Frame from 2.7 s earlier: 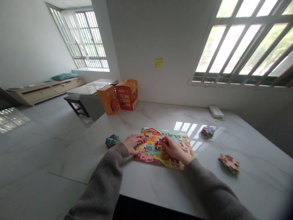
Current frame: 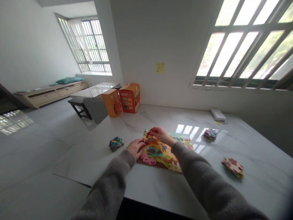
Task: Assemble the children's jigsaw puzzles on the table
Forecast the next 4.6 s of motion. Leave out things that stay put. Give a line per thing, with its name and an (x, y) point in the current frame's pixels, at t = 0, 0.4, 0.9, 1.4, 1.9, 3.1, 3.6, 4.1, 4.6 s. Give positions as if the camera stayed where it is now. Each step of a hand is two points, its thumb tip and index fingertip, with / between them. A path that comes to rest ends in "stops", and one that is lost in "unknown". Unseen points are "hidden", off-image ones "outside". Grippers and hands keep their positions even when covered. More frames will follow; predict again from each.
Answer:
red barn puzzle piece: (150, 134) (147, 136) (148, 136) stops
left hand: (143, 150)/(146, 146) (142, 150)/(145, 147) (143, 149)/(146, 145) (145, 146)/(146, 139) (145, 146)/(146, 138) (145, 145)/(146, 138) (145, 145)/(146, 138) (146, 142)/(148, 137) (147, 142)/(148, 135)
right hand: (152, 133)/(150, 132) (147, 131)/(145, 131) (152, 132)/(149, 130) (151, 141)/(146, 138) (150, 143)/(145, 138) (152, 133)/(150, 132) (152, 141)/(146, 139) (153, 142)/(147, 139) (154, 134)/(150, 133)

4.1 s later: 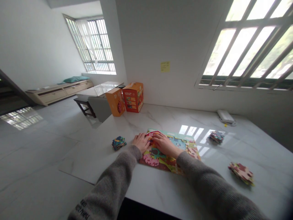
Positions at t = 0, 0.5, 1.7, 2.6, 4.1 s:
left hand: (149, 142)/(150, 138) (150, 143)/(151, 136) (152, 144)/(152, 138) (145, 164)/(145, 155) (143, 163)/(145, 156)
right hand: (156, 143)/(150, 140) (157, 134)/(153, 133) (155, 133)/(154, 133) (158, 136)/(154, 131) (196, 142)/(194, 139)

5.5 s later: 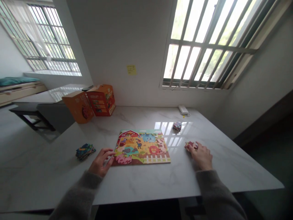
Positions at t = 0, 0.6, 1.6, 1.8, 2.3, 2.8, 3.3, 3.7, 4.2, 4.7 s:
stack of pink and brown puzzle pieces: (191, 147) (186, 147) (186, 144) (172, 145) (158, 143) (152, 143) (147, 143) (146, 146) (132, 140) (114, 138)
red and blue striped puzzle piece: hidden hidden (177, 139) (177, 139) (177, 139) (177, 140) (156, 137) (152, 140) hidden hidden
left hand: (112, 157)/(115, 155) (114, 157)/(116, 155) (172, 151)/(173, 145) (174, 147)/(170, 141) (161, 141)/(161, 135) (149, 137)/(152, 132) (146, 138)/(145, 132) (151, 146)/(150, 136) (135, 139)/(137, 131) (114, 134)/(116, 127)
right hand: (190, 145)/(196, 143) (183, 146)/(189, 144) (183, 144)/(186, 139) (176, 143)/(174, 138) (177, 139)/(178, 135) (176, 142)/(179, 140) (159, 138)/(159, 140) (152, 145)/(153, 138) (184, 140)/(188, 138) (183, 142)/(188, 139)

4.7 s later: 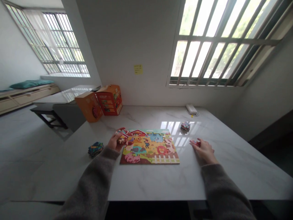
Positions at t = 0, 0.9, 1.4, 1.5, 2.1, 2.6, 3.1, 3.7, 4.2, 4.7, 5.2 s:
stack of pink and brown puzzle pieces: (123, 137) (125, 139) (130, 140) (128, 140) (119, 138) (124, 143) stops
pinkish-red puzzle piece: (196, 143) (153, 138) (138, 139) (138, 137) (142, 136) (138, 136) (136, 138) (136, 138) (135, 140) stops
left hand: (124, 133)/(125, 127) (128, 136)/(128, 130) (136, 141)/(136, 135) (134, 140)/(134, 134) (123, 140)/(123, 132) (124, 147)/(129, 140) (125, 148)/(131, 140) stops
right hand: (192, 143)/(198, 140) (156, 139)/(154, 133) (140, 138)/(138, 134) (141, 139)/(139, 133) (145, 141)/(142, 138) (140, 139)/(137, 136) (140, 139)/(136, 136) (141, 139)/(136, 135) (140, 144)/(134, 142) (140, 146)/(134, 144) (146, 137)/(142, 135)

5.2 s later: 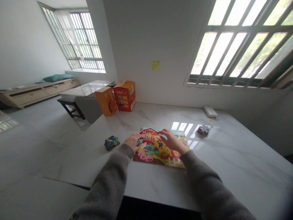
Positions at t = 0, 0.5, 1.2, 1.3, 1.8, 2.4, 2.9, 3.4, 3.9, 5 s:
stack of pink and brown puzzle pieces: (140, 141) (140, 135) (145, 140) (147, 140) (143, 137) (130, 130) (142, 127) (162, 121) stops
red and blue striped puzzle piece: hidden hidden (155, 140) (155, 139) (156, 136) (168, 135) (172, 134) (177, 131) (177, 131) (173, 134)
left hand: (139, 146)/(144, 139) (142, 136)/(144, 129) (152, 140)/(150, 135) (153, 142)/(152, 136) (149, 139)/(146, 131) (134, 130)/(131, 128) (147, 127)/(141, 124) (166, 119)/(160, 117) (163, 118)/(160, 117) (147, 132)/(149, 131)
right hand: (161, 137)/(156, 134) (159, 140)/(156, 136) (158, 141)/(155, 137) (158, 139)/(157, 137) (161, 142)/(159, 135) (170, 141)/(170, 133) (173, 138)/(174, 131) (178, 134)/(180, 130) (178, 134)/(180, 130) (175, 138)/(175, 131)

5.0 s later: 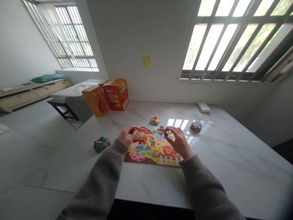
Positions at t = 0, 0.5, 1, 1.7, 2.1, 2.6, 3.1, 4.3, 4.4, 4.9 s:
red and blue striped puzzle piece: (164, 131) (146, 143) (145, 145) (140, 148) (142, 147) (142, 135) (141, 135) stops
left hand: (138, 131)/(140, 130) (138, 139)/(142, 137) (134, 135)/(137, 134) (128, 150)/(133, 151) (128, 150)/(133, 151) (134, 138)/(139, 134) (136, 138)/(139, 134) (137, 140)/(142, 135) (137, 140)/(142, 135) (131, 133)/(134, 132)
right hand: (166, 136)/(165, 129) (152, 149)/(147, 142) (149, 151)/(147, 146) (144, 152)/(143, 148) (147, 150)/(146, 146) (145, 135)/(145, 132) (144, 137)/(143, 133) (145, 142)/(142, 137) stops

